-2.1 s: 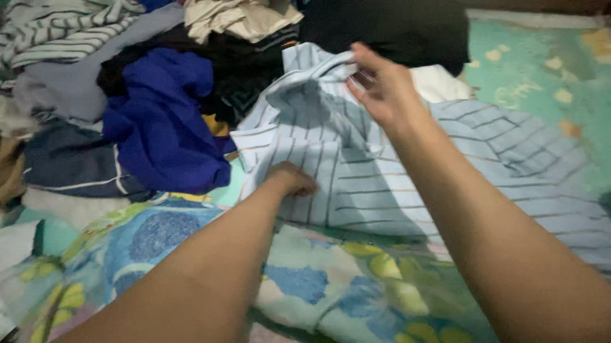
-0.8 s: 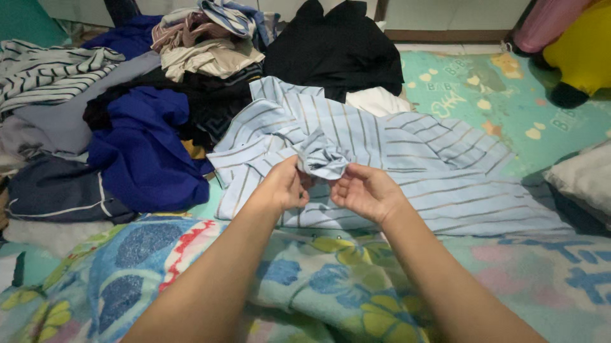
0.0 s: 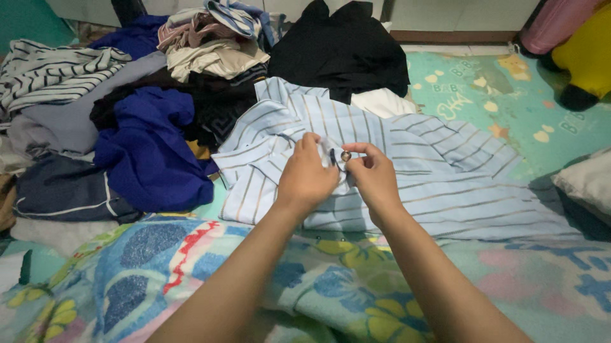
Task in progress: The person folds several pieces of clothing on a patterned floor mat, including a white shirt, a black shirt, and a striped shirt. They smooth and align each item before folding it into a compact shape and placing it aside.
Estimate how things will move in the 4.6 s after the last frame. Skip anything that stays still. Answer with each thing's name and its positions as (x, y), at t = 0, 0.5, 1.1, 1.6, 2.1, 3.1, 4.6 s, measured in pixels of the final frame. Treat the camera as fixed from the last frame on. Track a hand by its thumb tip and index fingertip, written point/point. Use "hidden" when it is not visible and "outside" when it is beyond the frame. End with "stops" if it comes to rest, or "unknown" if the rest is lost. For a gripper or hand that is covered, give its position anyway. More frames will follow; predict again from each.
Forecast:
left hand: (335, 163)/(317, 137) (324, 152)/(326, 158) (335, 167)/(336, 174) (338, 168)/(342, 173) (339, 165)/(336, 166) (334, 158)/(331, 157) (331, 162)/(331, 167)
right hand: (347, 165)/(343, 151) (343, 155)/(345, 157) (350, 163)/(351, 165) (349, 163)/(347, 162) (339, 157)/(347, 160) (346, 152)/(345, 156) (339, 168)/(344, 161)

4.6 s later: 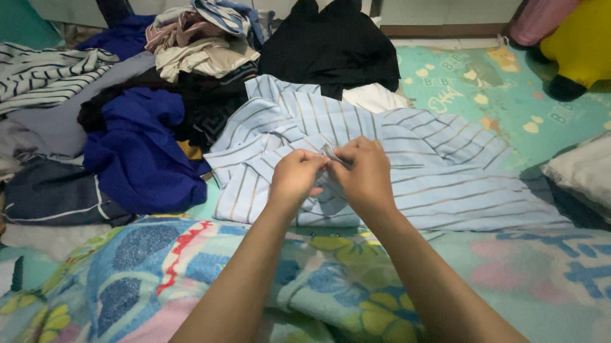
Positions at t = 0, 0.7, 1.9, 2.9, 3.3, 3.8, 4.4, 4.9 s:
light blue striped shirt: (356, 162) (355, 165) (353, 156) (349, 163) (354, 159) (353, 152) (342, 148) (344, 151)
left hand: (322, 158)/(322, 163) (327, 159)/(326, 161) (243, 196)/(247, 191) (217, 219)/(207, 217) (243, 181)/(240, 170) (270, 166)/(276, 162) (245, 147)/(239, 139) (276, 166)/(274, 154)
right hand: (330, 163)/(335, 156) (338, 154)/(333, 158) (493, 164)/(504, 161) (390, 233)/(380, 218) (404, 234)/(401, 230) (305, 139)/(300, 134) (268, 170)/(257, 158) (285, 158)/(283, 155)

